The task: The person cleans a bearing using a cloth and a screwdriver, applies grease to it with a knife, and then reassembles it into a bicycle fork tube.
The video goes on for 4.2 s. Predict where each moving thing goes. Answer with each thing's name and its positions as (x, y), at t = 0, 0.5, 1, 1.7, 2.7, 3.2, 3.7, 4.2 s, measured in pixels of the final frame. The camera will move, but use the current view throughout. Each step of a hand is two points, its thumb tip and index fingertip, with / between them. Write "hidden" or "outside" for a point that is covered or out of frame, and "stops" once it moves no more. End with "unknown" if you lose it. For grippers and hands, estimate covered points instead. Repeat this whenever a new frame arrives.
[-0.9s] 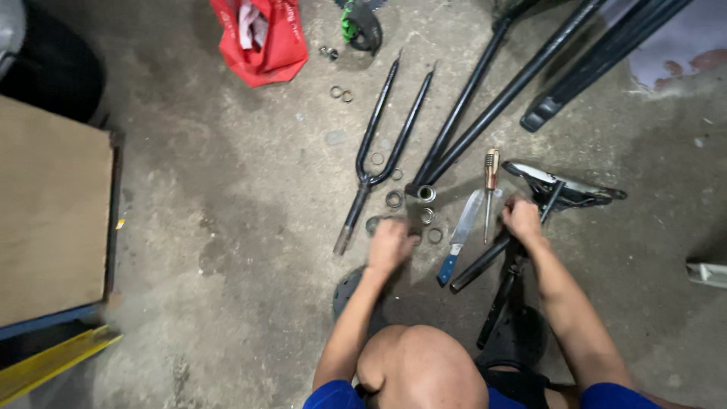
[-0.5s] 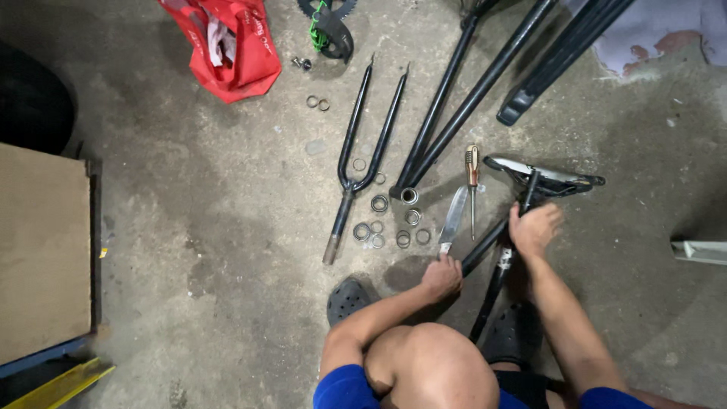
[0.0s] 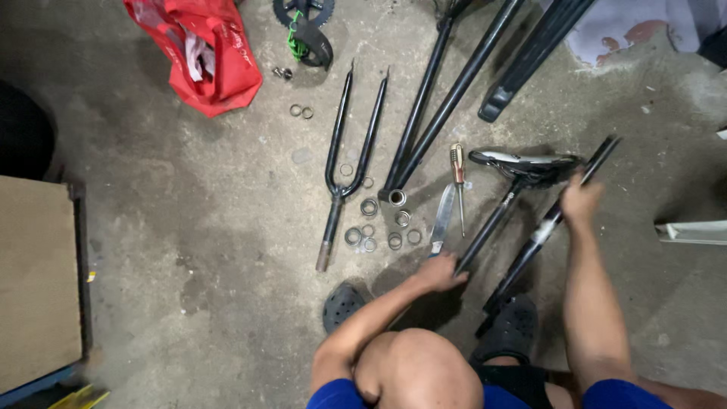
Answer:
black handlebar with silver center: (544, 231) (521, 171) (413, 176) (413, 187) (418, 181) (402, 193) (409, 185) (408, 185)
left hand: (466, 275)/(453, 260) (429, 218)/(446, 224) (344, 204)/(339, 183) (360, 141)/(372, 124) (332, 106)/(328, 84) (360, 185)/(375, 158) (353, 145)/(349, 145) (351, 136)/(346, 123)
right hand: (581, 166)/(585, 176) (612, 116)/(593, 126) (462, 164)/(446, 186) (435, 212)/(439, 206) (439, 206)/(447, 205) (429, 217)/(434, 214) (439, 211)/(441, 207) (438, 210)/(441, 207)

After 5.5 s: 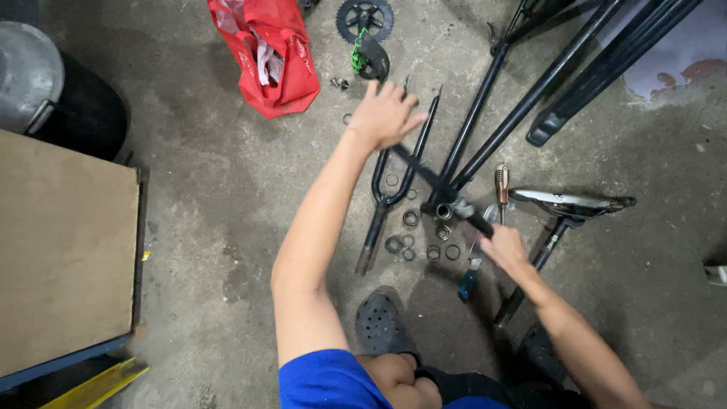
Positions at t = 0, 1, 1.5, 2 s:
black handlebar with silver center: (460, 208) (454, 206) (447, 214) (543, 209)
left hand: (425, 116)/(413, 100) (430, 65)/(414, 75) unknown
right hand: (482, 236)/(490, 235) (476, 235)/(481, 232) (468, 242)/(475, 245) (522, 236)/(524, 248)

